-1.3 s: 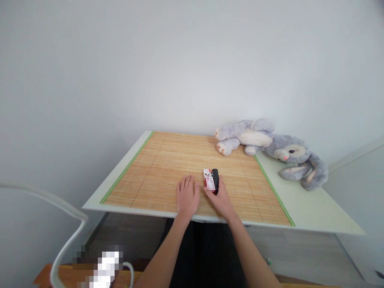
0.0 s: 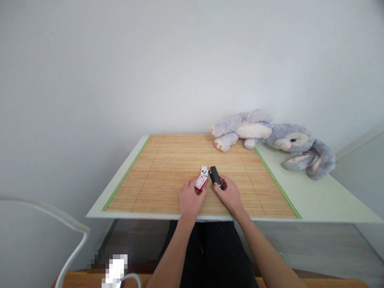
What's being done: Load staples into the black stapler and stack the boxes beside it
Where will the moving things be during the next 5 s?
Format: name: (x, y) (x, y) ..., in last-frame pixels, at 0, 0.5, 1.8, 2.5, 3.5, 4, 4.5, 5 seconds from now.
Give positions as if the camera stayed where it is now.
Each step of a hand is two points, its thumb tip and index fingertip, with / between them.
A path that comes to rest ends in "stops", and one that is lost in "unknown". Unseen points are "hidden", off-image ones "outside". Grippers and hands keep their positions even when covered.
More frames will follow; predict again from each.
black stapler: (216, 178) (216, 178) (221, 183) (198, 180) (213, 182) stops
red and white staple box: (201, 182) (178, 173) stops
left hand: (202, 188)/(200, 181) (180, 178)/(177, 173) (211, 202)/(209, 189) (205, 200)/(201, 186) (204, 202)/(206, 193) (202, 202)/(202, 191) (198, 201)/(198, 193) (196, 200)/(197, 193)
right hand: (217, 184)/(218, 178) (217, 184)/(218, 178) (225, 188)/(224, 183) (192, 184)/(194, 179) (225, 195)/(223, 196) (217, 198)/(218, 194) (219, 201)/(216, 192) (213, 194)/(210, 187)

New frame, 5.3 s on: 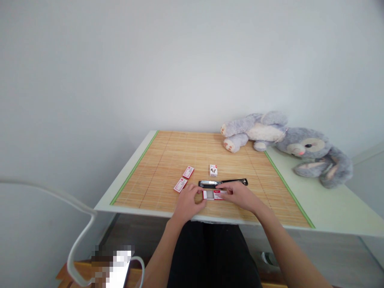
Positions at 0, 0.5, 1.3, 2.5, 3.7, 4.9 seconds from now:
red and white staple box: (217, 194) (210, 195) (208, 195) (215, 196) (209, 196) (187, 190)
left hand: (204, 200)/(205, 192) (209, 202)/(204, 185) (205, 202)/(207, 193) (204, 201)/(207, 193) (209, 202)/(208, 186) (188, 194)/(186, 189)
right hand: (221, 195)/(217, 189) (209, 186)/(207, 186) (211, 197)/(211, 199) (223, 202)/(221, 198) (232, 180)/(232, 177) (227, 185)/(227, 179)

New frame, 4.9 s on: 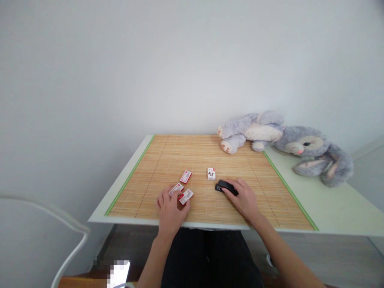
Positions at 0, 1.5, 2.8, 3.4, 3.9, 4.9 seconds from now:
black stapler: (226, 187) (226, 188) (226, 188) (221, 186) (181, 187) (172, 187)
small white box with black picture: (211, 174) (211, 174) (176, 177) (169, 178) stops
red and white staple box: (185, 177) (168, 177) (165, 177) stops
red and white staple box: (176, 189) hidden hidden hidden (165, 189) hidden
red and white staple box: (186, 196) (174, 191) (169, 191) stops
left hand: (187, 201)/(184, 195) (176, 192)/(171, 181) (171, 184)/(176, 179) (164, 185)/(161, 178) (161, 185)/(162, 181) (157, 186)/(157, 182)
right hand: (226, 190)/(226, 182) (226, 190)/(226, 181) (226, 190)/(226, 182) (220, 189)/(222, 188) (186, 201)/(183, 187) (175, 201)/(175, 188)

